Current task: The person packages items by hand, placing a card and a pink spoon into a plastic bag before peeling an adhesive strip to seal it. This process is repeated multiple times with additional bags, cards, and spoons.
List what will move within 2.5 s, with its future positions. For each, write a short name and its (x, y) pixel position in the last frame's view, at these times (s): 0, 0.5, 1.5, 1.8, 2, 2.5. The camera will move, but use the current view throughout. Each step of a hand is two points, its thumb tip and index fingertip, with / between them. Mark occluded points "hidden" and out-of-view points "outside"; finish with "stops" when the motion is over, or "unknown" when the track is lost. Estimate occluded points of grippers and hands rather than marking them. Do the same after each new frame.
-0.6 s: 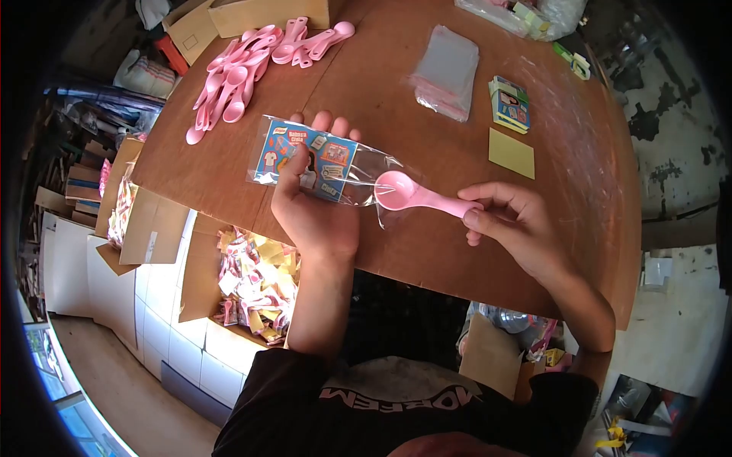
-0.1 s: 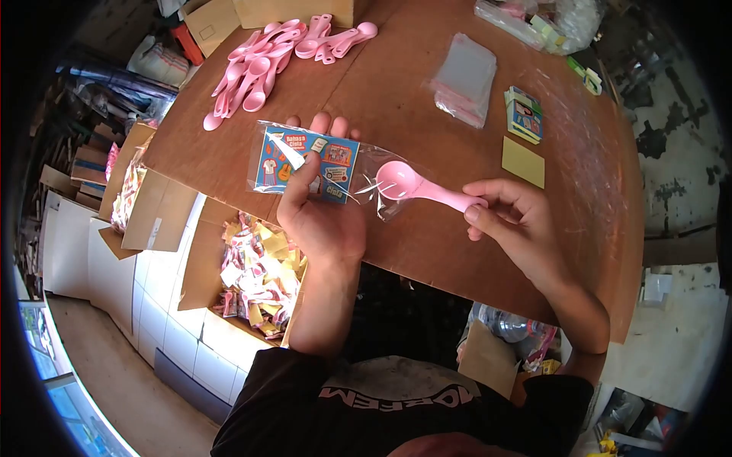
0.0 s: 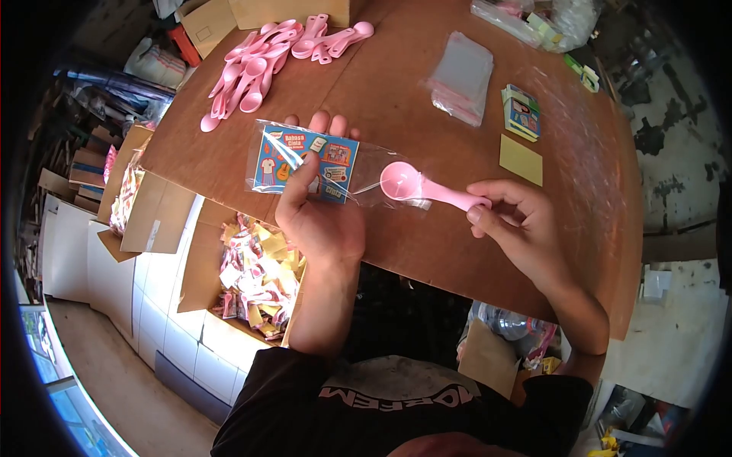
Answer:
pink plastic spoon: (430, 190) (438, 201) (565, 163) (527, 167) (513, 201) (517, 230)
clear plastic bag: (355, 173) (371, 179) (581, 162) (533, 151) (524, 182) (531, 213)
blue printed card with yellow back: (307, 163) (319, 167) (457, 177) (503, 184) (487, 227) (491, 248)
left hand: (310, 157)/(295, 119) (326, 163)/(308, 124) (405, 165)/(390, 126) (507, 190)/(501, 107) (513, 150)/(514, 125) (524, 179)/(535, 160)
right hand: (475, 213)/(470, 193) (487, 224)/(481, 203) (611, 141)/(611, 134) (582, 140)/(580, 140) (555, 155)/(553, 156) (568, 178)/(577, 168)

